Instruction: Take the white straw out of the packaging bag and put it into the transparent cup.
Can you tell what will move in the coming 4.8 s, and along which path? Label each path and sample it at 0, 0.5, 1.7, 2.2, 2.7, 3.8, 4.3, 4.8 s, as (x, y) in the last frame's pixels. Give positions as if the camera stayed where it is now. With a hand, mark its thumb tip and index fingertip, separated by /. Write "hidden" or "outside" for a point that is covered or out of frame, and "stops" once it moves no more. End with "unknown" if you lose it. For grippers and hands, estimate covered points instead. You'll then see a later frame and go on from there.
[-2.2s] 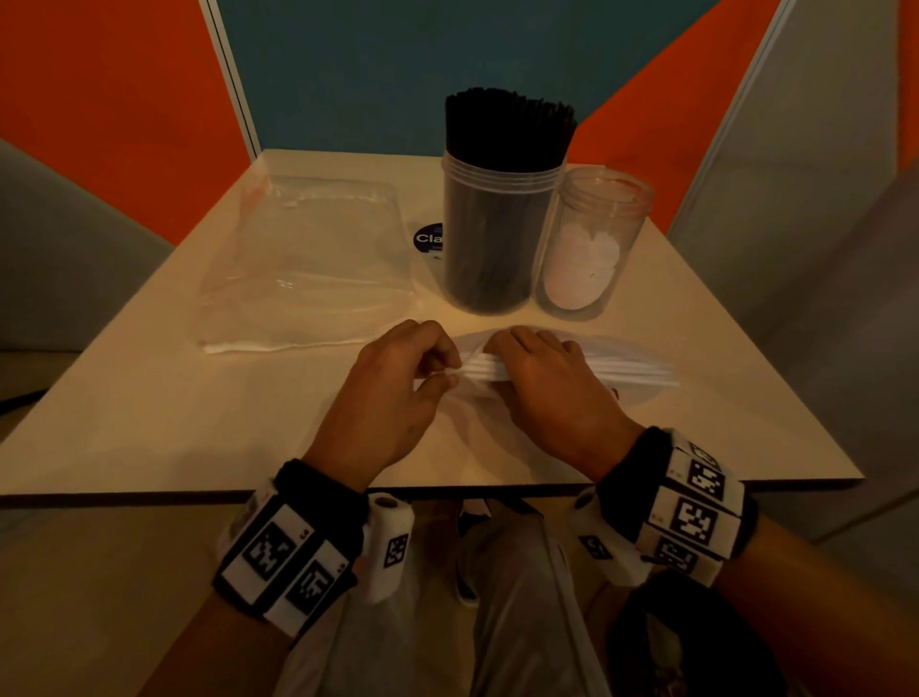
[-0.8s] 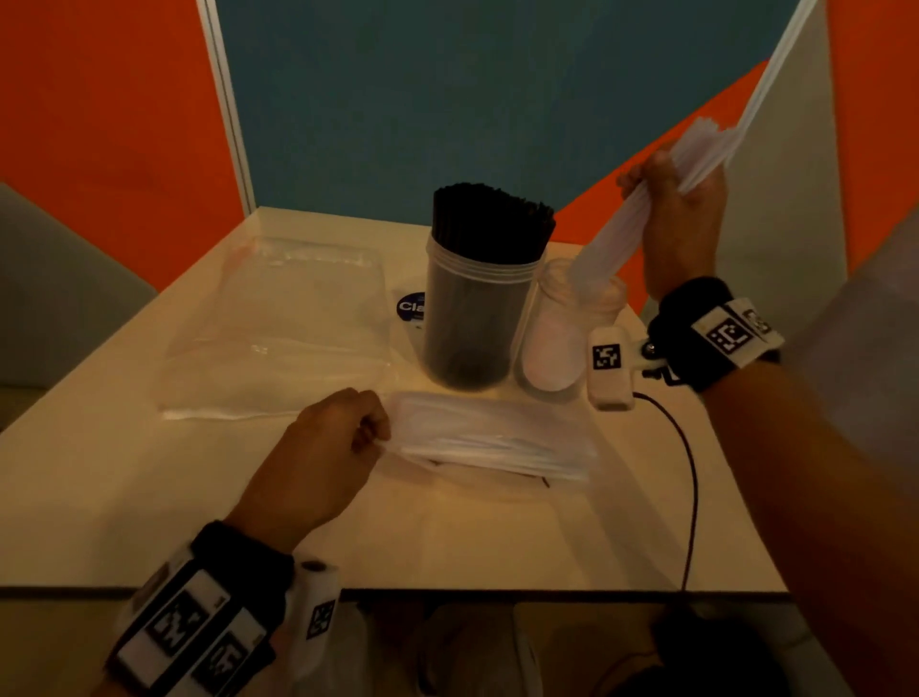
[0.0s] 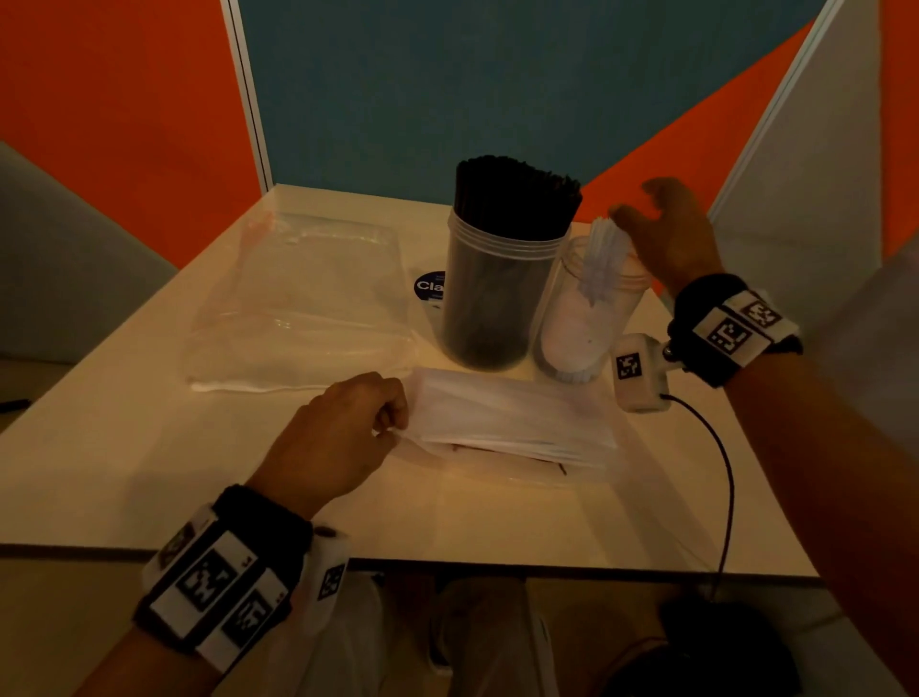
translucent straw packaging bag: (508, 423) (494, 429) (563, 408) (568, 406) (564, 401) (514, 406) (544, 409) (536, 412)
bunch of white straws: hidden hidden hidden hidden (518, 397) (677, 216) (658, 214) (613, 271)
left hand: (398, 437)/(403, 431) (443, 471)/(444, 426) (478, 365)/(511, 366) (450, 401)/(456, 374) (431, 391)/(447, 378) (508, 346)/(506, 339) (501, 438)/(540, 387) (503, 422)/(535, 390)
right hand: (614, 204)/(640, 190) (540, 447)/(512, 446) (474, 413)/(472, 372) (466, 405)/(463, 372) (465, 409)/(461, 389) (674, 143)/(670, 150) (656, 175)/(652, 177) (617, 198)/(662, 175)

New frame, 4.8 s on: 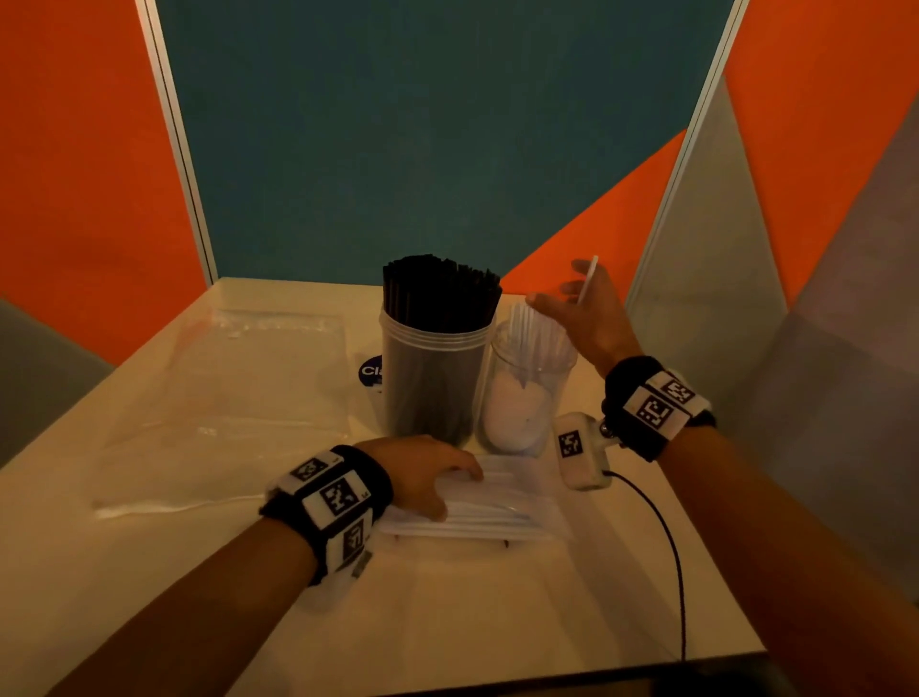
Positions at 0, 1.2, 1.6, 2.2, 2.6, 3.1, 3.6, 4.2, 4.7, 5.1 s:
translucent straw packaging bag: (481, 500) (495, 497) (494, 498) (484, 489) (376, 496) (401, 492) (432, 492) (442, 492) stops
bunch of white straws: hidden hidden hidden (466, 494) (444, 481) (431, 433) (591, 264) (571, 308) (547, 330) hidden
left hand: (446, 516)/(479, 475) (394, 464)/(402, 462) (392, 460)/(400, 459) (376, 478)/(392, 457) (354, 476)/(373, 462) (350, 466)/(368, 459) (326, 473)/(353, 471) (328, 479)/(356, 480) stops
right hand: (533, 289)/(572, 265) (384, 512)/(373, 475) (380, 505)/(374, 470) (392, 504)/(387, 463) (390, 490)/(386, 468) (419, 450)/(413, 428) (598, 202)/(607, 186) (573, 264)/(585, 248) (544, 283)/(584, 237) (516, 296)/(519, 302)

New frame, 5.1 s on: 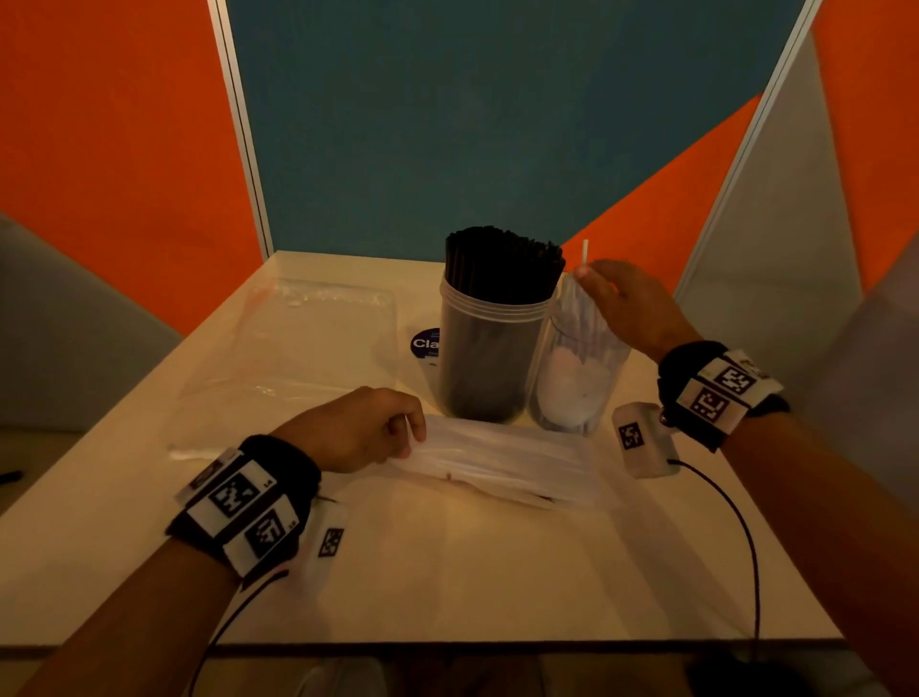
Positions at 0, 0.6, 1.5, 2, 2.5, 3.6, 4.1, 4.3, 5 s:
translucent straw packaging bag: (503, 463) (464, 448) (476, 438) (479, 449) (494, 472) (504, 473) stops
bunch of white straws: hidden hidden (494, 461) (496, 456) (549, 406) (624, 284) (601, 298) hidden hidden
left hand: (392, 445)/(419, 445) (411, 444)/(424, 438) (414, 446)/(426, 443) (416, 442)/(426, 440) (391, 453)/(417, 458) (396, 476)/(414, 478) (397, 468)/(413, 471) (396, 471)/(413, 472) (403, 458)/(425, 456)
right hand: (580, 269)/(581, 276) (459, 470)/(438, 452) (438, 468)/(431, 442) (447, 465)/(438, 443) (516, 373)/(512, 361) (605, 266)/(630, 230) (589, 252)/(620, 190) (589, 266)/(610, 199) (590, 280)/(569, 266)

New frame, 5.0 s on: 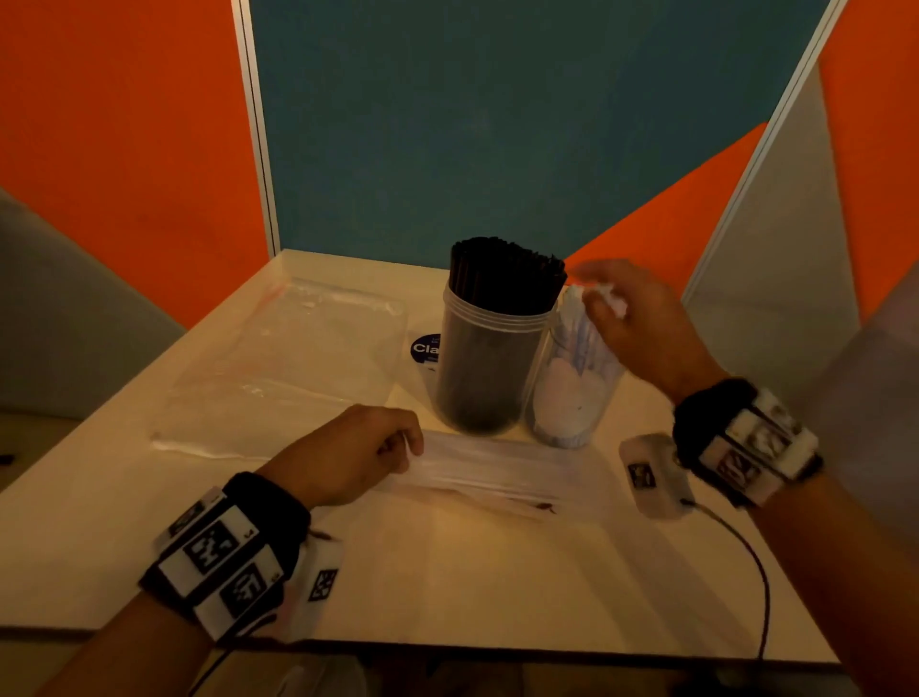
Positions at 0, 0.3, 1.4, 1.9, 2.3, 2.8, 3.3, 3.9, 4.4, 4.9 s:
translucent straw packaging bag: (503, 477) (454, 464) (485, 475) (464, 491) (459, 481) (447, 484) (485, 483) (491, 475) stops
bunch of white straws: hidden hidden (452, 479) (460, 476) (461, 470) (465, 466) (513, 411) (683, 254) (627, 293) hidden
left hand: (398, 459)/(419, 458) (408, 446)/(434, 446) (415, 458)/(431, 459) (400, 462)/(425, 460) (402, 457)/(433, 450) (423, 448)/(410, 458) (409, 453)/(404, 460) (393, 459)/(394, 466) (396, 464)/(397, 468) (394, 468)/(398, 473)
right hand: (590, 295)/(570, 280) (481, 479)/(445, 468) (436, 489)/(429, 481) (452, 494)/(426, 479) (460, 493)/(431, 468) (450, 482)/(426, 461) (484, 416)/(474, 415) (698, 185)/(709, 184) (605, 276)/(639, 242) (595, 284)/(594, 272)

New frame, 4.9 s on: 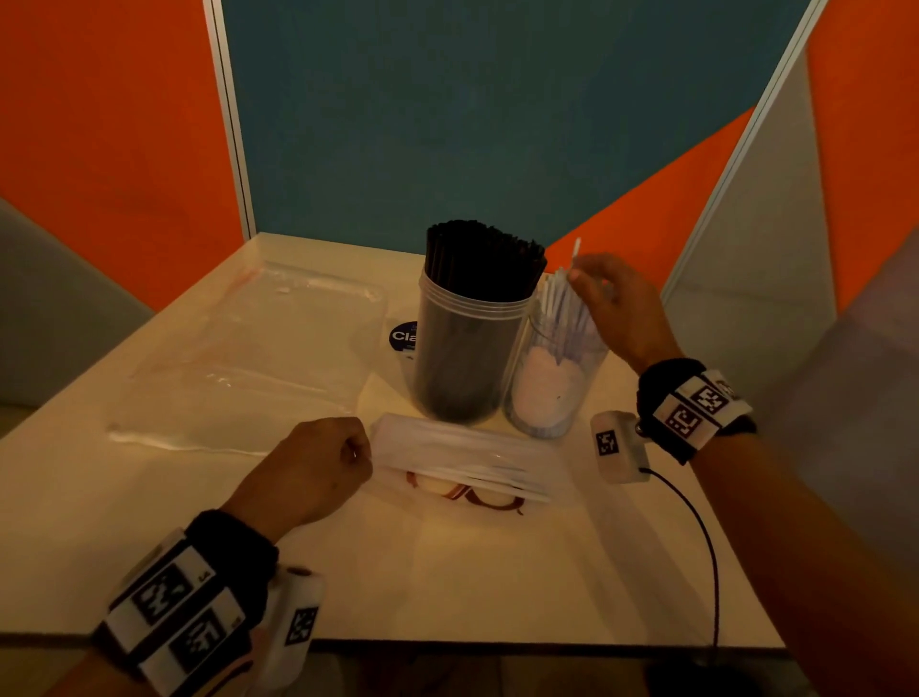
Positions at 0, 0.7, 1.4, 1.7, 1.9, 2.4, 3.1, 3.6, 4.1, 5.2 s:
translucent straw packaging bag: (468, 466) (463, 465) (471, 452) (467, 463) (466, 464) (435, 468) (455, 478) (442, 475) (461, 483) (461, 483)
transparent cup: (556, 378) (556, 378) (556, 378) (556, 378) (556, 378) (556, 378) (556, 378) (556, 378) (556, 378) (572, 405)
bunch of white straws: hidden hidden hidden (413, 474) (415, 470) (430, 461) (530, 372) (648, 251) (615, 275) hidden
left hand: (365, 461)/(368, 466) (372, 451)/(373, 456) (382, 464)/(389, 469) (382, 457)/(386, 462) (381, 455)/(385, 461) (380, 446)/(382, 451) (349, 457)/(349, 466) (334, 476)/(336, 484) (315, 478)/(331, 469) (614, 359)/(568, 273)
right hand: (574, 271)/(574, 259) (546, 322)/(516, 289) (394, 482)/(402, 482) (390, 484)/(385, 468) (401, 485)/(397, 471) (417, 478)/(404, 463) (509, 311)/(501, 326) (681, 177)/(672, 198) (597, 245)/(597, 259) (585, 337)/(585, 301)

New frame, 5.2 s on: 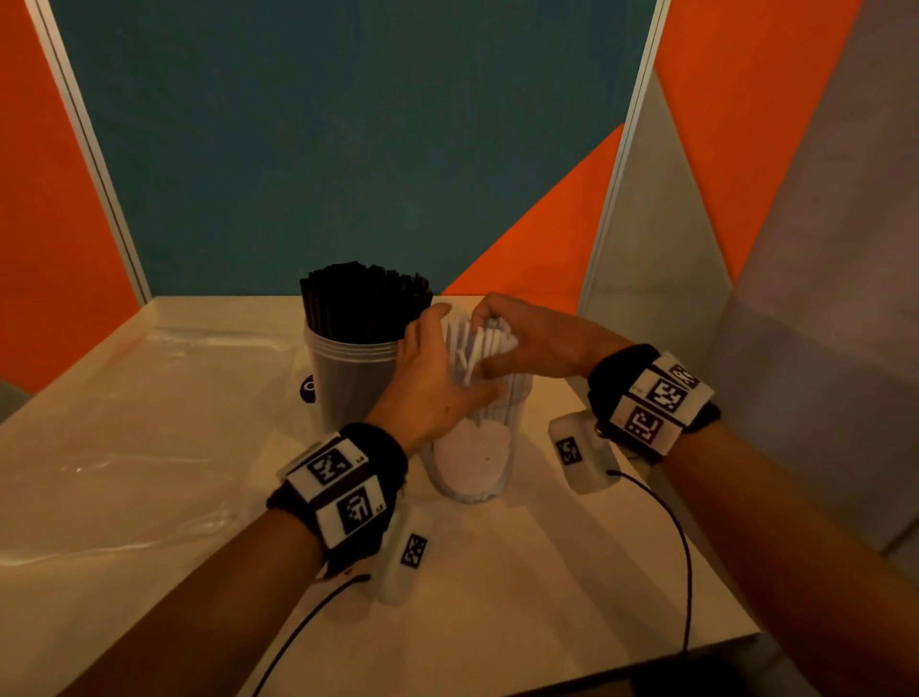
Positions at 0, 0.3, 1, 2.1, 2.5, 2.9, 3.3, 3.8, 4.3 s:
translucent straw packaging bag: (395, 543) (395, 543) (395, 543) (370, 547) (353, 523) (324, 544) (325, 553) (284, 568) (357, 608)
transparent cup: (475, 435) (484, 453) (476, 444) stops
bunch of white straws: (357, 537) (357, 537) (357, 537) (357, 537) (357, 537) (292, 550) (311, 541) (341, 506) (558, 282)
left hand: (504, 383)/(449, 303) (536, 383)/(471, 288) (489, 309)/(503, 288) (315, 575)/(343, 537) (339, 508)/(334, 505) (340, 512)/(334, 501) (326, 503)/(338, 497) (286, 506)/(308, 497) (405, 465)/(418, 428)
right hand: (475, 365)/(473, 328) (525, 326)/(544, 277) (494, 321)/(514, 280) (337, 616)/(305, 592) (295, 564)/(293, 539) (280, 562)/(277, 537) (281, 569)/(287, 545) (310, 548)/(298, 514) (532, 251)/(532, 236)

